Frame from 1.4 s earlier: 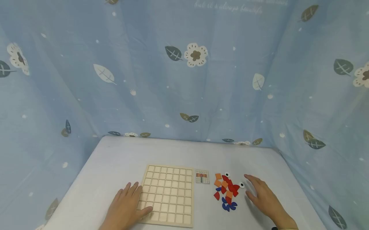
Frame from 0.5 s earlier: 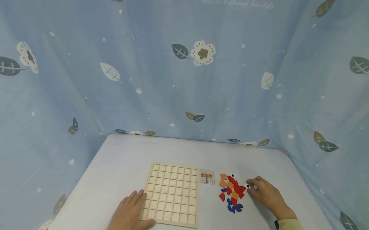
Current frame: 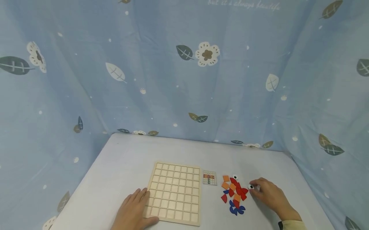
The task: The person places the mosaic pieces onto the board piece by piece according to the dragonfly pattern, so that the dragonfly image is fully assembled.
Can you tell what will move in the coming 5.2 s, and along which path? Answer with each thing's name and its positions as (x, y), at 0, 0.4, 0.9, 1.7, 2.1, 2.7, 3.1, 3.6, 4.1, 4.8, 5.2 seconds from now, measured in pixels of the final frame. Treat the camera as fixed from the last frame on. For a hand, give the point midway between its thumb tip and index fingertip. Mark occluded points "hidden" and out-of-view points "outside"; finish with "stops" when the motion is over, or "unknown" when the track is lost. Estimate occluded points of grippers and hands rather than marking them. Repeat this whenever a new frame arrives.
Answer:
white eye tile with black pupil: (251, 187) (239, 175) (212, 167) (181, 169) (173, 170) stops
right hand: (250, 192) (237, 179) (211, 170) (179, 172) (170, 173) (168, 174) (168, 175) (169, 173) (183, 167) (221, 172) (234, 178)

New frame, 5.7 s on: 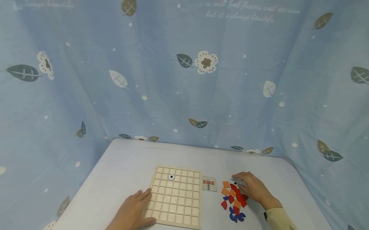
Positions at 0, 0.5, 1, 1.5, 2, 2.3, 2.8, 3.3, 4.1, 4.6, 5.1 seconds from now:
white eye tile with black pupil: (235, 183) (235, 182) (236, 182) (235, 177) (221, 171) (208, 169) (187, 175) (178, 176) stops
right hand: (235, 185) (233, 187) (235, 187) (234, 181) (220, 175) (206, 173) (185, 177) (176, 180) stops

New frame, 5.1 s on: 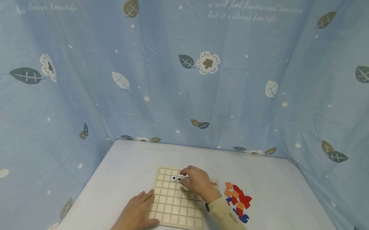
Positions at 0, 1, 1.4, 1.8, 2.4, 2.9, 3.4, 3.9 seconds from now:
right hand: (179, 180) (223, 180) (235, 185) (236, 189) (233, 191) (233, 193) (233, 192) (233, 189)

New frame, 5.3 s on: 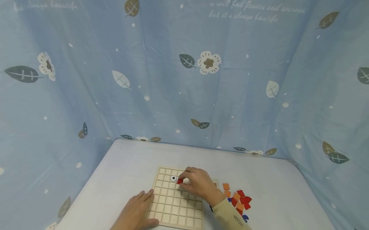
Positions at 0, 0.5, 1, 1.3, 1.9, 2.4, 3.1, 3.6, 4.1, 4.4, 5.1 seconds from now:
red quarter-circle tile: (180, 181) (173, 185) stops
right hand: (178, 185) (170, 188) (170, 188) (169, 188) (169, 188) (172, 184) (189, 182) (217, 186) (242, 196) (247, 201) (247, 204)

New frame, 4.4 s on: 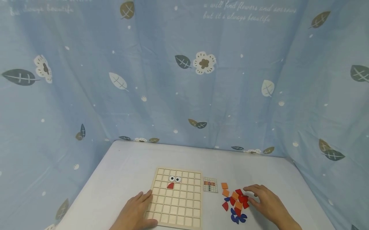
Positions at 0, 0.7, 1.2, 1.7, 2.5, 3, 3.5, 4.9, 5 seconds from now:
red quarter-circle tile: (246, 198) (246, 197) (247, 199) (248, 199) (248, 193) (231, 185) (214, 181) (177, 183) (178, 183)
right hand: (245, 199) (245, 202) (247, 204) (247, 204) (245, 199) (228, 189) (212, 184) (174, 186) (174, 186)

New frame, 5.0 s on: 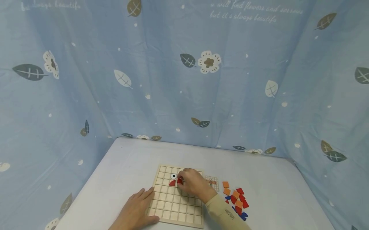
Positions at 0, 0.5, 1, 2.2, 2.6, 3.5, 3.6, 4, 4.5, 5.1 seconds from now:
right hand: (176, 184) (176, 186) (175, 187) (179, 184) (186, 183) (233, 187) (237, 188) (242, 193) stops

